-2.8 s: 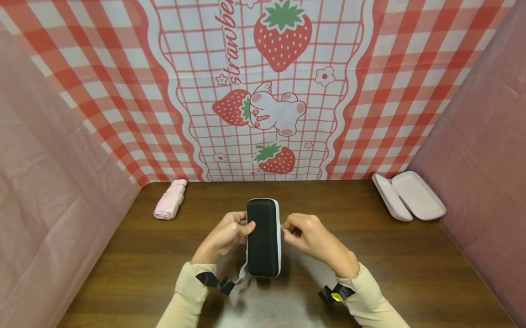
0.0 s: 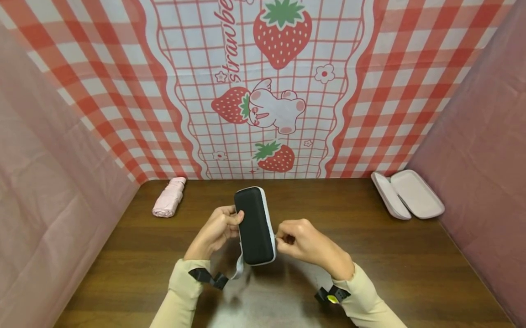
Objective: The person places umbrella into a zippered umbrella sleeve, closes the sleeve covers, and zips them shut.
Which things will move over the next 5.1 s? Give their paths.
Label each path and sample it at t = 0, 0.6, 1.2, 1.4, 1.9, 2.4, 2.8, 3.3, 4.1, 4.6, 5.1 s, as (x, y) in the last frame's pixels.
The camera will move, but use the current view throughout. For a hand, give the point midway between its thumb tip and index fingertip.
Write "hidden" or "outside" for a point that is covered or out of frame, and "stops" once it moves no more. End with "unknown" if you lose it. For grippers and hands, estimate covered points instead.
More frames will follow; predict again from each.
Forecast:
black zippered umbrella case: (256, 226) (253, 223) (252, 220) (251, 221) (251, 220) (249, 215) (248, 213) (254, 223) (262, 254) (265, 257) (270, 264)
left hand: (253, 211) (251, 209) (248, 207) (248, 207) (247, 206) (243, 205) (243, 203) (243, 211) (274, 241) (284, 241) (280, 247)
right hand: (284, 240) (286, 242) (286, 243) (286, 243) (286, 243) (288, 243) (288, 242) (300, 227) (294, 234) (288, 232) (280, 232)

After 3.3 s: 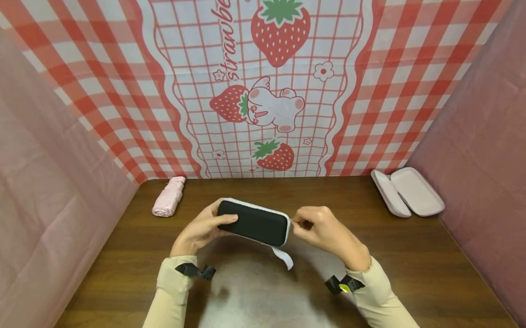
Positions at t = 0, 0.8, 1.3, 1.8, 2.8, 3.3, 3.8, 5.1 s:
black zippered umbrella case: (254, 222) (262, 253) (265, 256) (269, 263) (265, 273) (261, 265) (261, 257) (257, 242)
left hand: (243, 210) (274, 240) (284, 240) (280, 246) (279, 252) (275, 244) (274, 235) (267, 218)
right hand: (300, 225) (294, 233) (287, 230) (280, 231) (281, 237) (283, 235) (285, 229) (289, 220)

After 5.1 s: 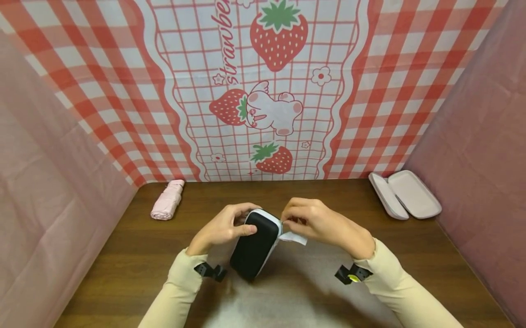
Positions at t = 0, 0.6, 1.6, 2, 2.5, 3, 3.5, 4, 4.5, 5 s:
black zippered umbrella case: (256, 244) (255, 243) (255, 245) (256, 257) (257, 257) (258, 256) (261, 257) (261, 257) (256, 246) (252, 233)
left hand: (265, 220) (265, 218) (281, 226) (276, 239) (248, 255) (242, 248) (246, 240) (255, 243) (253, 231) (250, 218)
right hand: (288, 222) (290, 228) (293, 253) (293, 260) (286, 246) (286, 253) (287, 266) (278, 270) (271, 260) (263, 246)

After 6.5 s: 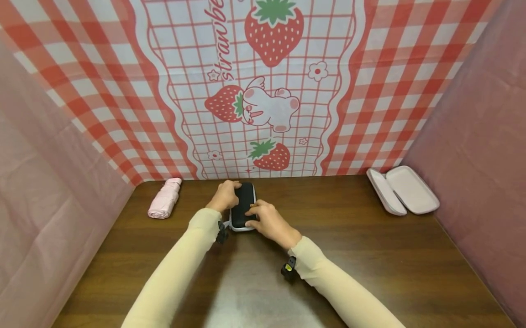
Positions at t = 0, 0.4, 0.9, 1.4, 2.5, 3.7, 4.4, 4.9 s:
black zippered umbrella case: (242, 206) (242, 201) (241, 194) stops
open white-lined umbrella case: (403, 190) (403, 190) (403, 190) (403, 190) (403, 190) (397, 193) (384, 200) (366, 208)
left hand: (243, 191) (244, 188) (243, 183) (245, 183) (300, 205) (319, 226) stops
right hand: (250, 218) (250, 213) (248, 205) (254, 204) (383, 156) (423, 193) (412, 200) (396, 205)

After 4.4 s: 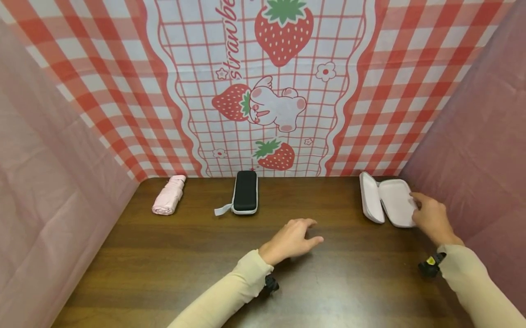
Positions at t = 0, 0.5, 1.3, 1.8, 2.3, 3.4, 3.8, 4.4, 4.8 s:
open white-lined umbrella case: (388, 200) (370, 208) (344, 219) (334, 223) (323, 227) (300, 248) (293, 254) (286, 259) (282, 259)
left hand: (324, 229) (325, 229) (322, 219) (311, 227) (299, 235) (274, 246) (270, 251) (262, 253) (257, 253)
right hand: (416, 201) (400, 206) (372, 214) (361, 214) (350, 218) (322, 220) (316, 224) (309, 228) (307, 228)

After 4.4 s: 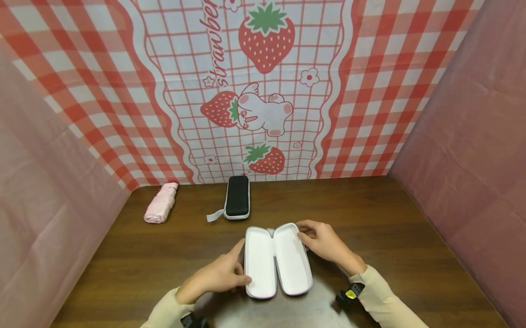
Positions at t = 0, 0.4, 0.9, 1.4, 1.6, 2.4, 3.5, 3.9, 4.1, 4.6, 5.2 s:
folded pink umbrella: (161, 203) (161, 203) (161, 203) (161, 203) (161, 203) (161, 203) (165, 203) (171, 204) (173, 204) (177, 209) (184, 214)
left hand: (254, 256) (249, 256) (222, 224) (184, 191) (180, 183) (173, 190) (168, 210) (177, 209) (177, 208) (181, 212) (189, 218)

